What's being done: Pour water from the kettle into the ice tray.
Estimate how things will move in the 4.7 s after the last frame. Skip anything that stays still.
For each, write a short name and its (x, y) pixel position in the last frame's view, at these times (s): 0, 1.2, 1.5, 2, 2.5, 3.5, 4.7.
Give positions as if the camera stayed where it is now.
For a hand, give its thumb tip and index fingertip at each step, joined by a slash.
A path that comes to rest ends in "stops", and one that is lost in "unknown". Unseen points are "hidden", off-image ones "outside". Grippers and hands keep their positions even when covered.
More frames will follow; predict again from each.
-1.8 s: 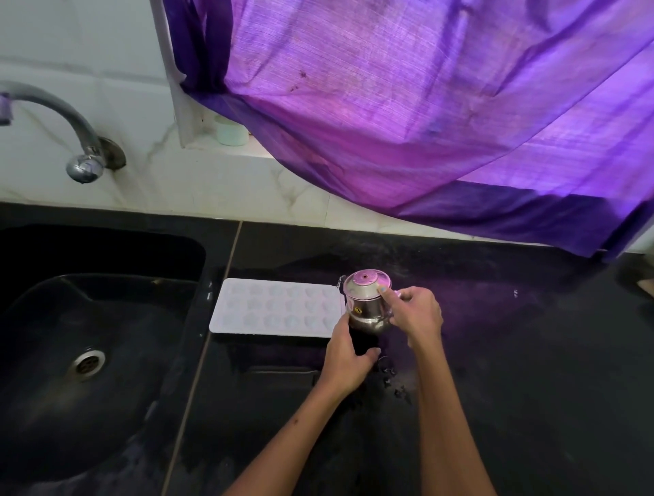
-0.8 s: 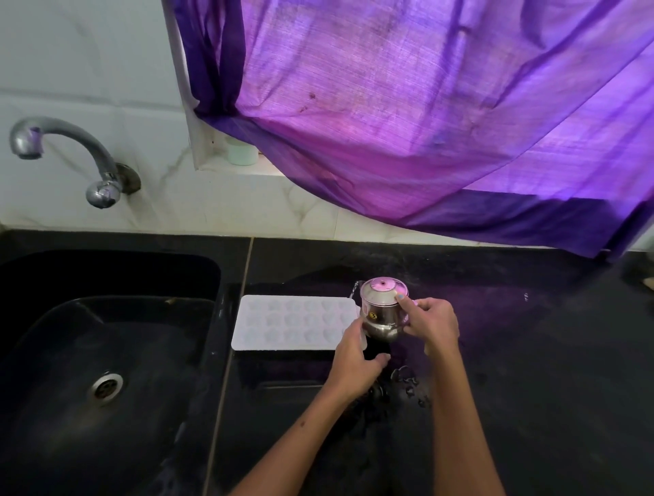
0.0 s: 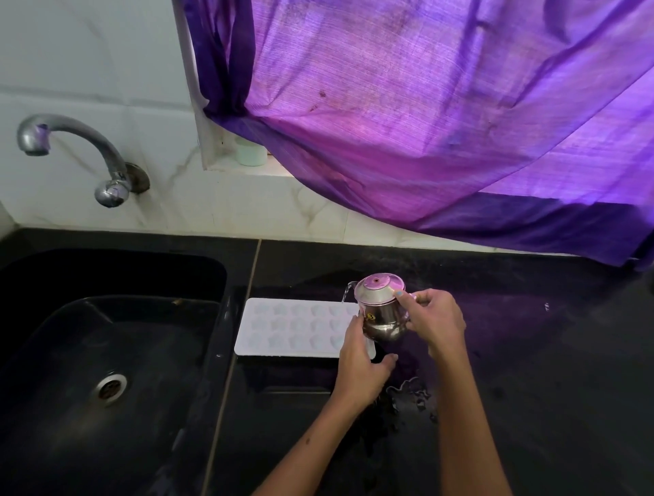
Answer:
small steel kettle: (382, 307) (363, 299) (362, 301) (361, 299) (347, 298) (332, 304) (312, 299)
left hand: (395, 356)/(376, 312) (384, 348)/(357, 300) (384, 349)/(355, 303) (379, 349)/(354, 302) (367, 348)/(337, 301) (347, 352)/(324, 305) (333, 346)/(305, 304)
right hand: (397, 287)/(403, 305) (377, 282)/(384, 294) (377, 280)/(384, 291) (377, 281)/(383, 293) (362, 279)/(368, 289) (348, 288)/(354, 299) (324, 281)/(331, 292)

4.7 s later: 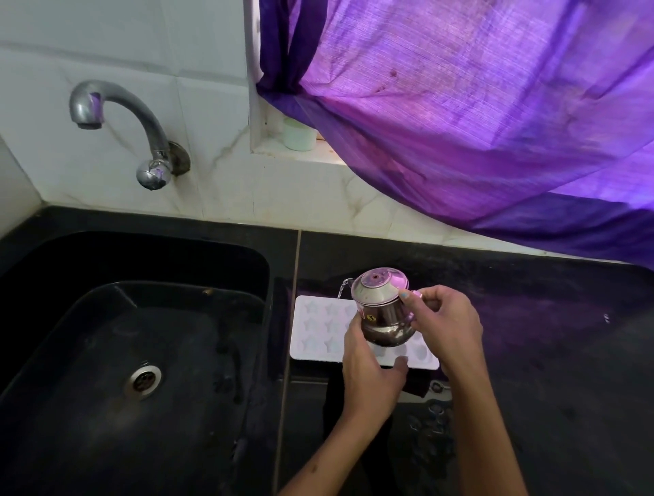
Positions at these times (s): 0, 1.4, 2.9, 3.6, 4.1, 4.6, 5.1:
small steel kettle: (383, 306) (367, 303) (478, 341) (482, 343) (467, 339) (461, 339) (462, 334)
left hand: (407, 358)/(373, 309) (398, 355)/(355, 307) (487, 414)/(468, 347) (486, 415)/(464, 346) (486, 413)/(467, 346) (473, 412)/(460, 349) (471, 405)/(441, 336)
right hand: (402, 287)/(408, 299) (382, 282)/(389, 293) (505, 323)/(509, 338) (508, 329)/(511, 345) (492, 318)/(496, 332) (484, 320)/(489, 332) (488, 320)/(492, 336)

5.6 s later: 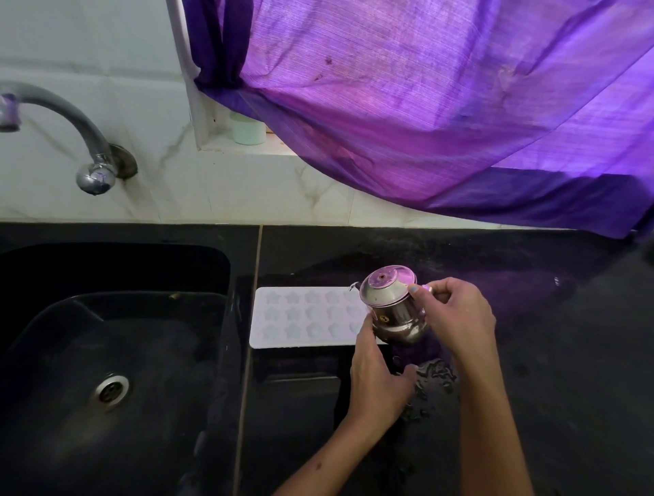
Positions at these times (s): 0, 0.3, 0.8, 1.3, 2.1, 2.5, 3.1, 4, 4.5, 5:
small steel kettle: (393, 304) (393, 304) (390, 302) (378, 297) (366, 301) (365, 302) (348, 294) (344, 300) (332, 289) (322, 293)
left hand: (412, 367)/(385, 309) (412, 367)/(386, 310) (407, 360)/(371, 305) (402, 353)/(362, 300) (401, 357)/(364, 306) (401, 357)/(361, 306) (389, 345)/(340, 295) (384, 349)/(334, 302) (358, 326)/(317, 294) (344, 322)/(313, 295)
right hand: (409, 281)/(418, 293) (408, 281)/(417, 292) (409, 281)/(416, 295) (398, 276)/(404, 289) (379, 277)/(390, 288) (379, 279)/(388, 288) (364, 270)/(372, 283) (357, 276)/(365, 287) (346, 267)/(354, 280) (333, 270)/(342, 279)

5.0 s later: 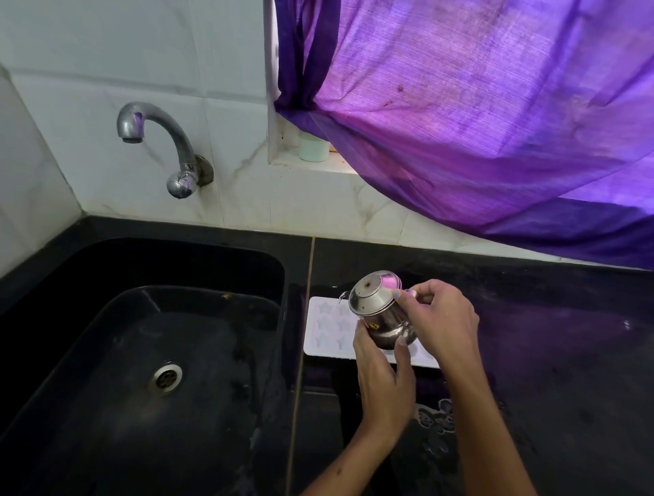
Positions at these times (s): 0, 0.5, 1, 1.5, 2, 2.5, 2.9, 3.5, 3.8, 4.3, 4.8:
small steel kettle: (382, 309) (379, 308) (395, 306) (477, 342) (500, 366) (493, 363) (495, 363) (476, 353) (476, 354) (477, 353) (459, 346)
left hand: (403, 339)/(371, 310) (398, 338)/(367, 311) (407, 337)/(374, 305) (461, 366)/(466, 342) (486, 393)/(506, 374) (480, 387)/(493, 363) (480, 388)/(497, 366) (461, 379)/(460, 354) (462, 381)/(458, 357) (456, 376)/(449, 351) (444, 366)/(441, 343)
right hand: (397, 287)/(405, 297) (394, 285)/(401, 296) (414, 290)/(418, 300) (506, 325)/(510, 340) (523, 347)/(530, 362) (515, 342)/(523, 356) (518, 343)/(523, 359) (497, 334)/(507, 348) (495, 334)/(505, 347) (501, 335)/(509, 350) (480, 326)/(491, 341)

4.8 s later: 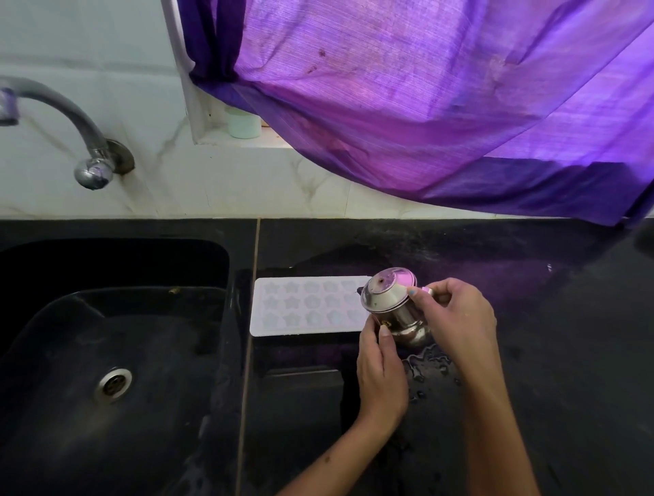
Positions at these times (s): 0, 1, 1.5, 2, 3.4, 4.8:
small steel kettle: (394, 305) (390, 302) (372, 302) (364, 302) (334, 304) (318, 308)
left hand: (382, 326)/(380, 305) (380, 326)/(375, 302) (367, 325)/(358, 302) (364, 324)/(361, 303) (334, 325)/(332, 305) (319, 326)/(313, 305)
right hand: (411, 283)/(421, 296) (406, 279)/(414, 292) (386, 281)/(397, 291) (378, 280)/(389, 289) (348, 275)/(360, 285) (331, 277)/(342, 286)

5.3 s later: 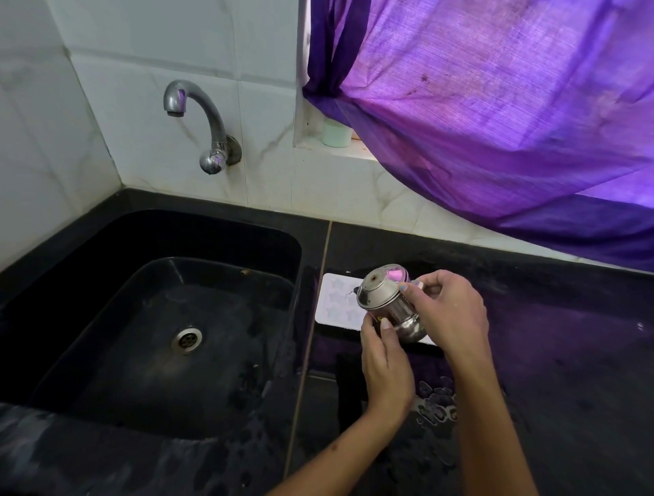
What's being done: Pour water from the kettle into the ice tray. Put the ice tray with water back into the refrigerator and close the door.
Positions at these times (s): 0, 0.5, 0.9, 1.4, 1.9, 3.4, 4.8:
small steel kettle: (391, 302) (391, 303) (395, 287) (399, 245) (394, 236) (397, 245) hidden
white ice tray: (347, 305) (347, 305) (347, 305) (347, 305) (347, 305) (369, 313) hidden
left hand: (385, 320)/(381, 303) (382, 321)/(375, 305) (359, 273)/(369, 272) (371, 224)/(375, 232) (370, 216)/(370, 226) (291, 320)/(298, 307) unknown
right hand: (403, 280)/(412, 287) (403, 282)/(411, 292) (420, 281)/(417, 288) (420, 246)/(418, 249) (413, 238)/(409, 239) (432, 318)/(421, 314) unknown

